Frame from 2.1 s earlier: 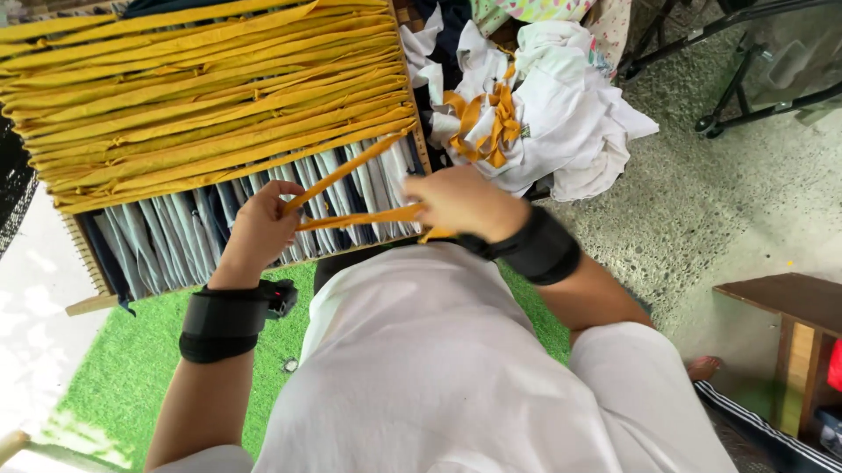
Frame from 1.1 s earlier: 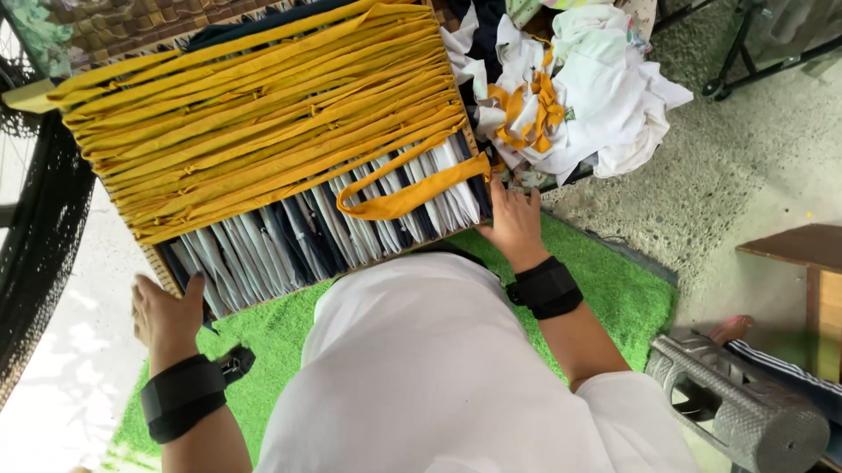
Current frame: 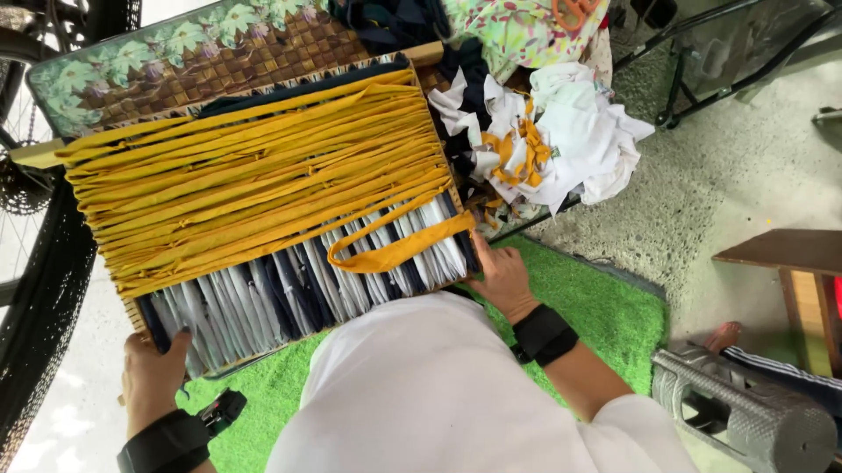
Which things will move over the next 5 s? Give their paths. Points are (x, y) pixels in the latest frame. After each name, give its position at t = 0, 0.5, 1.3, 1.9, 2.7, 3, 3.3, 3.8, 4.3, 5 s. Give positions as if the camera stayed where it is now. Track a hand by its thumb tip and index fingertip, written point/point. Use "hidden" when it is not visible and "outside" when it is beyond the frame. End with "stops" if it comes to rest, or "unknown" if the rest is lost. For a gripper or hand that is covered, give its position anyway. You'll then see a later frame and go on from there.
wooden loom with yellow and grey fabric strips: (270, 214) (283, 216) (297, 227) (271, 213) (267, 188) (270, 195) (269, 194) (272, 177) (273, 179) (263, 189)
bundle of navy fabric strips: (388, 18) (388, 18) (411, 7) outside outside (492, 2) (487, 64) (482, 90) stops
left hand: (188, 329)/(146, 334) (216, 323)/(164, 327) (232, 320)/(177, 329) (207, 325)/(167, 337) (198, 314)/(156, 323) (200, 315)/(162, 326) (202, 320)/(170, 329) (191, 323)/(151, 332) (203, 337)/(162, 353) (335, 276)/(336, 268)
right hand: (465, 279)/(476, 226) (457, 178)/(477, 104) outside outside unknown

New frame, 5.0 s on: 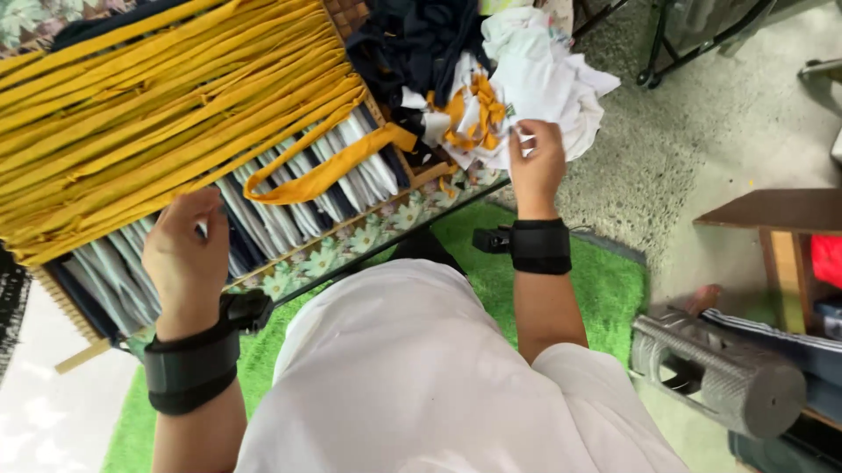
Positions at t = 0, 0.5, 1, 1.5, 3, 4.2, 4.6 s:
yellow fabric strip: (313, 184) (312, 178) (304, 177) (324, 166) (248, 165) (284, 164) (367, 112)
orange-handled scissors: outside outside outside outside outside (503, 24) (427, 75)
navy fabric strip: hidden hidden hidden hidden (462, 148) (477, 125) (477, 125)
left hand: (212, 206)/(210, 196) (414, 134)/(411, 128) (386, 136)/(386, 112) (351, 169)/(346, 141) (324, 121)/(324, 107) (390, 91)/(379, 75) (383, 88)/(375, 71)
right hand: (513, 135)/(521, 125) (587, 81)/(595, 77) (480, 93)/(483, 81) (499, 91)/(491, 88) (447, 76)/(450, 48) (502, 33)/(507, 16) (412, 116)/(426, 90)

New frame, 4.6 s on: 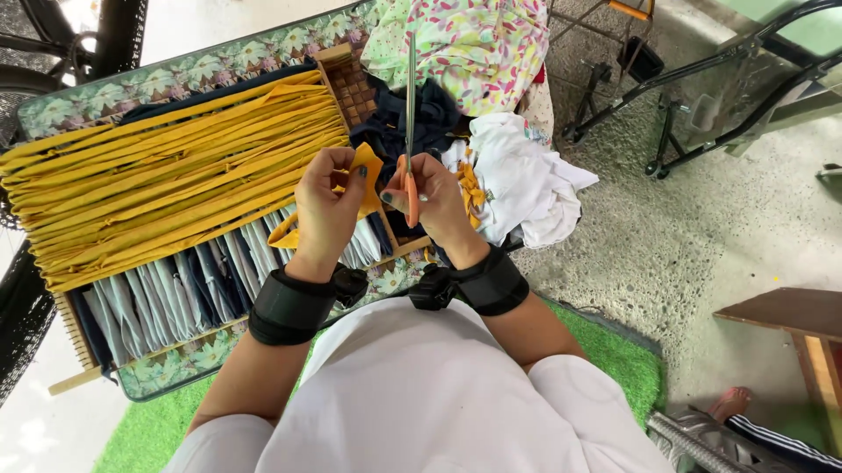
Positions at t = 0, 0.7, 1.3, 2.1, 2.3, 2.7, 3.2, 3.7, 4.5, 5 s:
yellow fabric strip: (362, 191) (368, 205) (370, 208) (360, 208) (360, 207) (360, 211) (371, 217) (376, 230) (383, 215) (385, 215)
orange-handled scissors: (410, 164) (413, 174) (408, 193) (413, 239) (413, 239) (420, 237) (428, 235) stops
left hand: (363, 173)/(357, 160) (359, 185)/(361, 178) (356, 176)/(354, 167) (348, 154)/(343, 141) (344, 155)/(340, 138) (348, 145)/(341, 130) (363, 162)/(374, 163) (397, 192)/(392, 178) (387, 179)/(380, 156) (389, 180)/(381, 150)
right hand: (388, 194)/(401, 175) (388, 206)/(396, 188) (388, 228)/(386, 200) (428, 286)/(405, 255) (415, 279)/(413, 260) (423, 271)/(428, 260) (429, 265)/(425, 253) (429, 257)/(423, 249) stops

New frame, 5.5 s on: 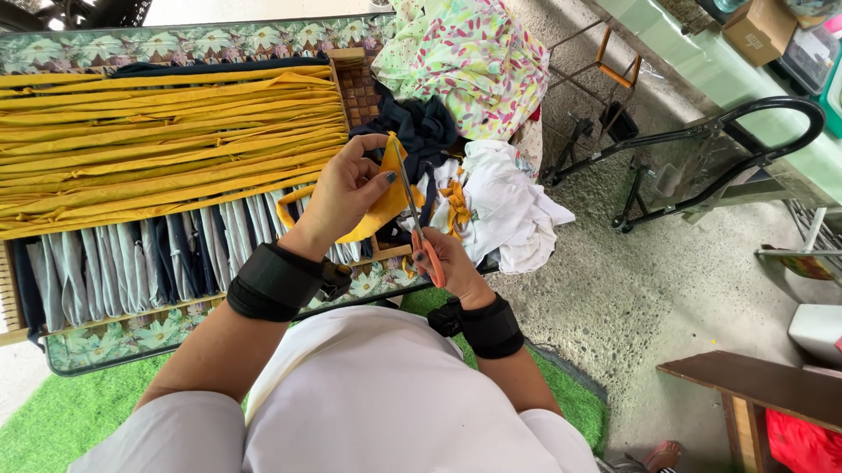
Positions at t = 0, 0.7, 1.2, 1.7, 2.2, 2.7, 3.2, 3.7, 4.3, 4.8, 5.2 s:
yellow fabric strip: (382, 210) (385, 211) (389, 214) (399, 211) (366, 207) (299, 223) (310, 226) (290, 208) (354, 239) (296, 213) (352, 237)
orange-handled scissors: (418, 230) (417, 231) (420, 232) (430, 232) (452, 208) (479, 59) (488, 83) stops
navy fabric strip: (430, 197) (430, 197) (430, 197) (430, 197) (430, 197) (430, 197) (424, 199) (473, 156) (465, 205) (456, 215) (460, 204)
left hand: (392, 177)/(390, 144) (390, 167)/(390, 169) (399, 168)/(399, 168) (407, 173)/(406, 173) (360, 161)/(365, 156) (265, 179)/(265, 178) (307, 184)/(308, 179) (383, 192)/(387, 189) (379, 202)/(375, 196) (382, 219)/(379, 214) (368, 209)/(362, 204)
right hand: (413, 253)/(413, 253) (411, 253)/(413, 254) (412, 253)/(412, 254) (415, 249)/(417, 254) (442, 223)/(439, 227) (476, 79)/(477, 97) (421, 176)/(423, 171) (419, 186)/(412, 187) (394, 217)/(392, 203) (396, 202)/(393, 201) (397, 217)/(400, 200)

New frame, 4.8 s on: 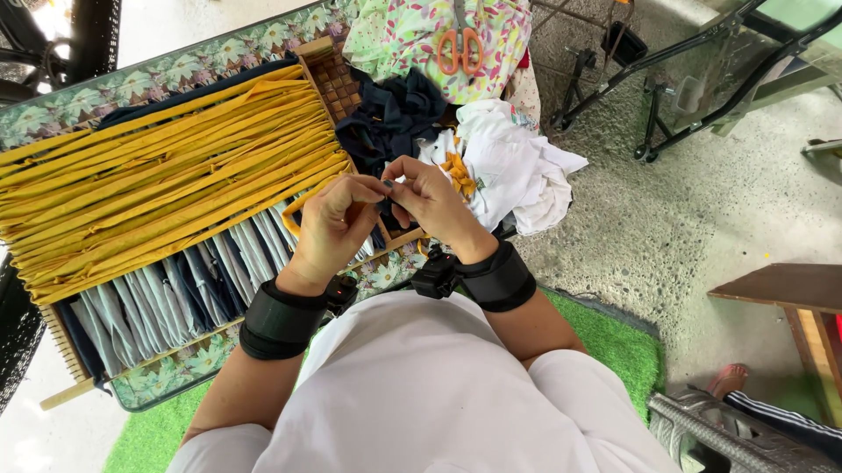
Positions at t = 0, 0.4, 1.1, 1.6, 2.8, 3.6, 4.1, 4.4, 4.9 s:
yellow fabric strip: (292, 217) (352, 229) (349, 229) (295, 211) (291, 221) (294, 224) (300, 220) (292, 216) (293, 221)
navy fabric strip: (389, 208) (390, 195) (359, 223) (385, 214) (364, 213) (377, 209) (409, 206) (385, 214) (369, 217)
left hand: (377, 205)/(372, 200) (363, 197)/(356, 194) (355, 186)/(353, 182) (378, 222)/(380, 214) (376, 213)/(370, 203) (369, 206)/(377, 203) (372, 202)/(378, 204) (359, 195)/(357, 194) (370, 202)/(369, 209)
right hand: (390, 184)/(387, 183) (391, 200)/(389, 182) (379, 227)/(373, 222) (391, 210)/(393, 206) (388, 202)/(387, 196) (387, 204)/(382, 196) (385, 212)/(387, 203) (382, 222)/(388, 218) (394, 213)/(392, 208)

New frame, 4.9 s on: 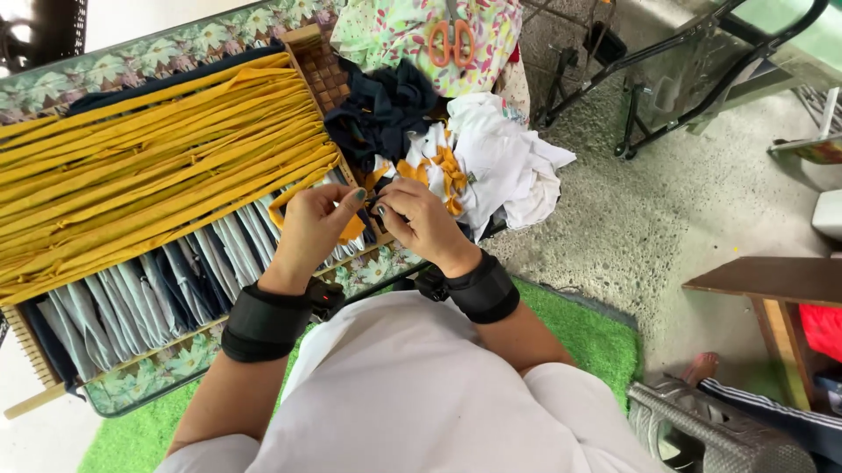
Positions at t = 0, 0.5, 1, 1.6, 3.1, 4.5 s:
yellow fabric strip: (279, 214) (282, 204) (275, 206) (279, 207) (269, 205) (357, 204)
orange-handled scissors: (451, 28) (451, 28) (451, 28) (451, 28) (451, 28) (479, 35)
navy fabric strip: (374, 213) (370, 217) (375, 206) (380, 207) (363, 207) (413, 199)
left hand: (359, 195)/(358, 202) (360, 189)/(356, 191) (351, 183)/(355, 195) (364, 199)/(363, 194) (354, 165)/(347, 177) (350, 150)/(339, 139)
right hand: (384, 207)/(382, 201) (374, 211)/(382, 207) (383, 199)/(381, 191) (378, 206)/(399, 205) (369, 201)/(377, 200) (470, 53)/(473, 46)

